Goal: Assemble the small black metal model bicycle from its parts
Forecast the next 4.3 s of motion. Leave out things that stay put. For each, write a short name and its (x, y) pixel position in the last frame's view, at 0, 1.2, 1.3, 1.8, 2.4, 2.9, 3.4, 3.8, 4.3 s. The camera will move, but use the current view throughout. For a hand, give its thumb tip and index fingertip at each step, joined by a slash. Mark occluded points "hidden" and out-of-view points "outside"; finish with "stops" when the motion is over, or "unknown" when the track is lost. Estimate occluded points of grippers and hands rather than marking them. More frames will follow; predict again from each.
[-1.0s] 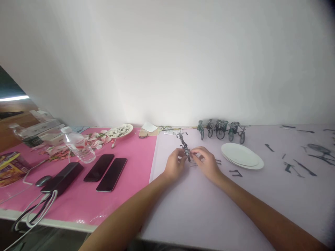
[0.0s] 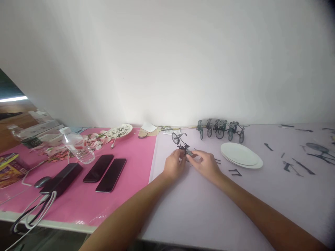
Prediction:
small black model bicycle: (182, 144) (183, 145) (184, 144) (182, 141) (180, 142) (180, 142) (178, 141) (170, 134) (171, 135)
left hand: (185, 158)/(185, 154) (185, 156)/(185, 153) (185, 155)/(183, 153) (184, 150)/(187, 154) (185, 150)/(184, 153) (184, 149)/(182, 153) (182, 149)/(181, 152) (175, 143)/(171, 144) (175, 144)/(171, 145)
right hand: (188, 156)/(189, 154) (192, 151)/(190, 149) (193, 150)/(191, 148) (193, 148)/(190, 147) (193, 149)/(190, 150) (191, 150)/(191, 151) (195, 147)/(192, 149) (197, 155)/(194, 155) (198, 154)/(193, 148)

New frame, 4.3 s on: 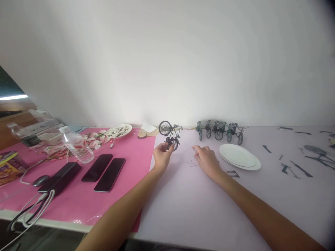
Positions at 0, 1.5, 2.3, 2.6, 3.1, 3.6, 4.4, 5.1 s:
small black model bicycle: (170, 135) (179, 140) (182, 141) (182, 141) (184, 144) (186, 144) (185, 143) (183, 143)
left hand: (174, 144)/(170, 145) (183, 150)/(178, 150) (185, 152)/(180, 151) (185, 152)/(179, 151) (186, 154)/(181, 154) stops
right hand: (197, 155)/(192, 149) (187, 153)/(188, 155) (188, 152)/(188, 154) (189, 152)/(187, 154) (188, 153)/(186, 155) (188, 154)/(189, 159) stops

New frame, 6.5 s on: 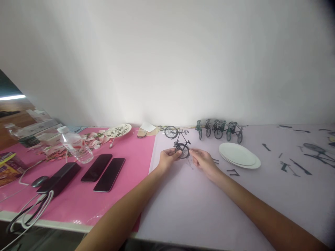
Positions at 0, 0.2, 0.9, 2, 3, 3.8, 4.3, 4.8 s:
right hand: (190, 150)/(191, 152) (190, 149)/(191, 154) (192, 159)/(191, 164) (189, 155)/(188, 156) (188, 156)/(188, 158) stops

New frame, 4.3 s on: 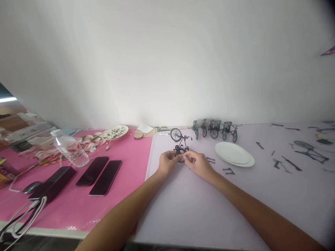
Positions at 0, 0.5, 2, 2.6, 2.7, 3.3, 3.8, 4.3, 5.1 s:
right hand: (185, 158)/(184, 159) (185, 158)/(184, 159) (185, 157)/(183, 156) (184, 157)/(184, 157) (185, 157)/(183, 158) (184, 157)/(185, 158) (184, 157)/(188, 163) (185, 156)/(189, 163) (185, 156)/(190, 164)

